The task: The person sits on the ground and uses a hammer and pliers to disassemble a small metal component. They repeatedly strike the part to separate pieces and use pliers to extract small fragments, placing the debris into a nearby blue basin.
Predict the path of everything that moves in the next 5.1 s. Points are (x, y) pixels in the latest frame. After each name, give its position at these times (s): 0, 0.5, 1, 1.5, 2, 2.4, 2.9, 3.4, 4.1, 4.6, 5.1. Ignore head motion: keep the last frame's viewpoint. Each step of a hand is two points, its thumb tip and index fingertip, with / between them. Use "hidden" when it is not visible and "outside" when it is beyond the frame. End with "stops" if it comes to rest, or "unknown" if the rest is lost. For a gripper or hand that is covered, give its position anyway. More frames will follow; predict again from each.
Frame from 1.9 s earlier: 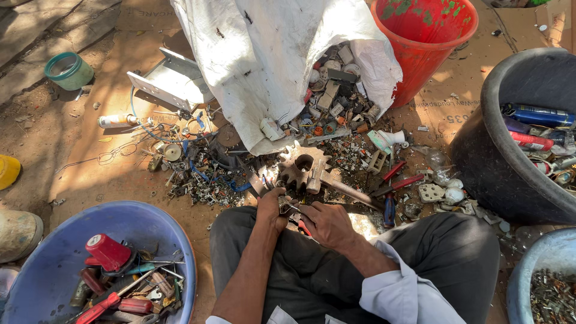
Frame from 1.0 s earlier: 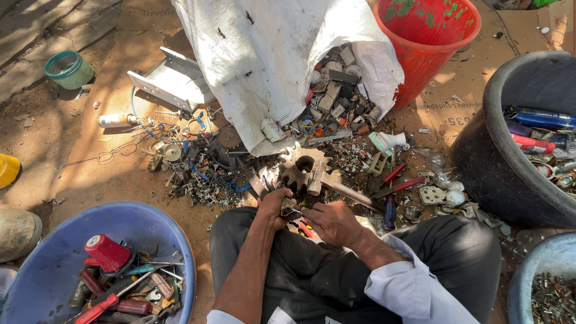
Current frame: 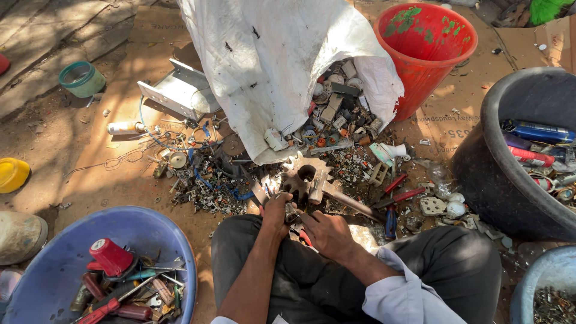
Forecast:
small cylindrical metal component: (290, 211) (290, 211) (285, 204) (287, 207) (261, 194) (262, 189) (290, 197) (294, 196) hidden hidden hidden
long screwdriver with red handle and dark shaft: hidden hidden hidden hidden hidden hidden hidden hidden hidden (156, 271) (114, 241)
red plastic cup: (111, 257) (111, 257) (111, 257) (111, 257) (111, 257) (111, 257) (111, 257) (111, 257) (111, 257) (129, 238) (168, 294)
teal-handled brush: (142, 274) (142, 274) (142, 274) (142, 274) (142, 274) (142, 274) (142, 274) (142, 274) (142, 274) (126, 272) (147, 266)
left hand: (289, 194)/(289, 193) (291, 197)/(292, 197) (292, 194)/(289, 193) (295, 201)/(291, 197) (272, 188)/(266, 188) (276, 186)/(269, 185) (292, 193)/(284, 192) (204, 238)/(195, 240) (189, 261)/(182, 262) (197, 258)/(189, 258) (262, 220)/(256, 216)
right hand: (301, 230)/(299, 214) (303, 230)/(298, 217) (302, 231)/(303, 221) (311, 231)/(300, 218) (320, 224)/(323, 224) (319, 243)/(319, 242) (286, 217)/(283, 205) (165, 286)/(162, 288) (168, 267)/(167, 263) (165, 275)/(160, 264) (125, 236)/(118, 235)

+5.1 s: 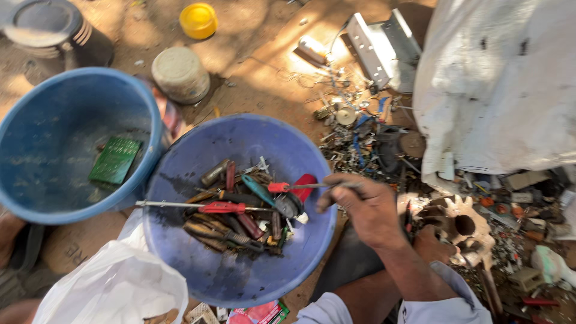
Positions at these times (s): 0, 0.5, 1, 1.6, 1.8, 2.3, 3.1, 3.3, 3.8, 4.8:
small cylindrical metal component: hidden (426, 222) (416, 219) (423, 228) (426, 230) (494, 278) (428, 249) (435, 253) (424, 230) (427, 248)
long screwdriver with red handle and dark shaft: (320, 185) (483, 314) (439, 298) (454, 308) (455, 312) outside (440, 317) (416, 316) (388, 286) (496, 303)
left hand: (375, 222)/(368, 212) (427, 202)/(435, 204) (420, 197)/(419, 201) (427, 206)/(427, 213) (431, 207)/(433, 214) (508, 272)/(476, 263) (428, 251)/(433, 241) (430, 252)/(445, 243) (417, 230)/(419, 219) (430, 264)/(435, 257)
right hand: (334, 191)/(323, 181) outside outside outside outside outside outside outside (386, 316)/(381, 311) outside/(530, 317)

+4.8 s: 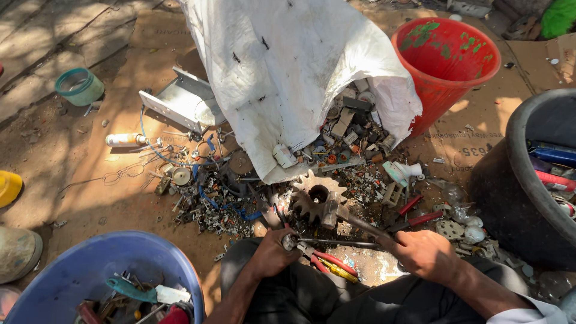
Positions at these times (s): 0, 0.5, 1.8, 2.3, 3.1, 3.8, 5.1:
small cylindrical metal component: (290, 241) (284, 239) (296, 241) (307, 243) (290, 235) (287, 197) (311, 234)
long screwdriver with red handle and dark shaft: (356, 244) (341, 263) (361, 253) (372, 242) (363, 252) (356, 236) (395, 253)
left hand: (299, 252)/(300, 243) (300, 252)/(297, 242) (302, 248)/(298, 236) (309, 256)/(304, 241) (310, 243)/(304, 238) (281, 207)/(291, 187) (306, 237)/(310, 224)
right hand: (398, 258)/(376, 237) (375, 286)/(365, 272) (405, 268)/(394, 249) (425, 249)/(398, 231) (385, 274)/(381, 264) (370, 268)/(375, 264) (324, 238)/(326, 233)

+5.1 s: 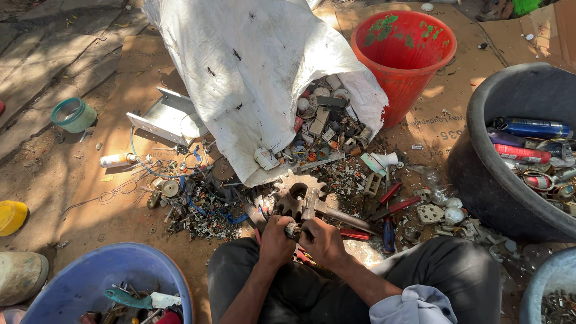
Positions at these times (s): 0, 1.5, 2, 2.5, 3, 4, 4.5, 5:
small cylindrical metal component: (293, 230) (301, 233) (297, 236) (282, 208) (261, 209) (306, 238) (307, 244) hidden
small dark metal insert: hidden hidden hidden hidden hidden hidden (295, 223) (272, 213)
left hand: (291, 235)/(293, 222) (300, 249)/(306, 238) (293, 254)/(303, 242) (292, 219)/(278, 208) (269, 210)/(259, 198) (300, 221)/(308, 226) (300, 218)/(295, 222) (283, 224)/(281, 223)
right hand: (304, 233)/(306, 228) (308, 237)/(309, 231) (315, 237)/(312, 228) (314, 228)/(315, 217) (312, 229)/(313, 218) (314, 228)/(313, 218) (309, 229)/(301, 230) (388, 182)/(380, 185)

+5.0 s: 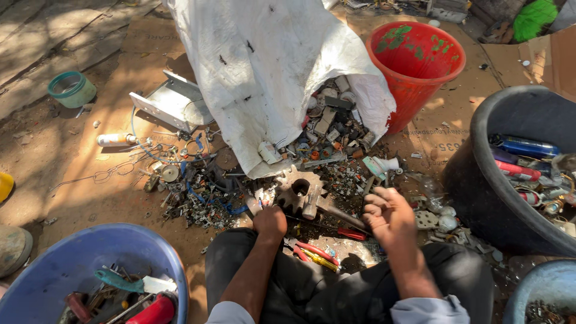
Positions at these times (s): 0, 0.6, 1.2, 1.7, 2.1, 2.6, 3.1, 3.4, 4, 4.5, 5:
metal hammer: (328, 206) (328, 206) (328, 206) (328, 206) (328, 206) (328, 206) (328, 206) (328, 206) (322, 206) (311, 186) (311, 182)
bent copper-coloured metal loop: hidden hidden hidden (340, 139) (351, 148) hidden hidden hidden hidden hidden hidden
small dark metal insert: (267, 206) (261, 202) (278, 196) (271, 186) (270, 186) (268, 187) (269, 187) (303, 198) (282, 201) stops
left hand: (278, 218)/(276, 216) (266, 206)/(258, 207) (281, 197)/(276, 191) (278, 183)/(275, 184) (278, 183)/(276, 185) (276, 185)/(273, 187) (277, 183)/(277, 184) (297, 199)/(300, 190) (285, 203)/(288, 198) (283, 206)/(277, 206) (279, 207)/(278, 204)
right hand: (388, 184)/(381, 187) (325, 208)/(321, 208) (329, 211)/(328, 201) (332, 154)/(340, 147) (357, 156)/(355, 157) (436, 154)/(417, 152) (348, 186)/(348, 186) (316, 199)/(307, 199) (338, 224)/(346, 215) (317, 208)/(326, 220) (317, 204)/(322, 222)

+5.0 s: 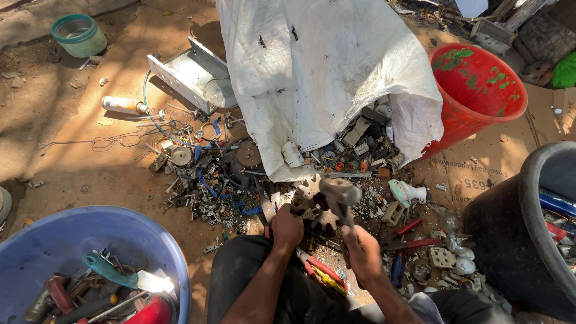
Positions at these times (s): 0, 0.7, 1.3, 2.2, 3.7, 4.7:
metal hammer: (343, 202) (372, 204) (383, 197) (427, 243) (332, 230) (338, 221)
left hand: (297, 216)/(295, 212) (297, 214)/(287, 206) (299, 216)/(288, 211) (299, 213)/(286, 207) (306, 194)/(308, 190) (300, 205)/(303, 203)
right hand: (347, 228)/(347, 246) (365, 229)/(352, 231) (380, 227)/(370, 232) (403, 260)/(384, 228) (319, 260)/(316, 264) (333, 240)/(332, 249)

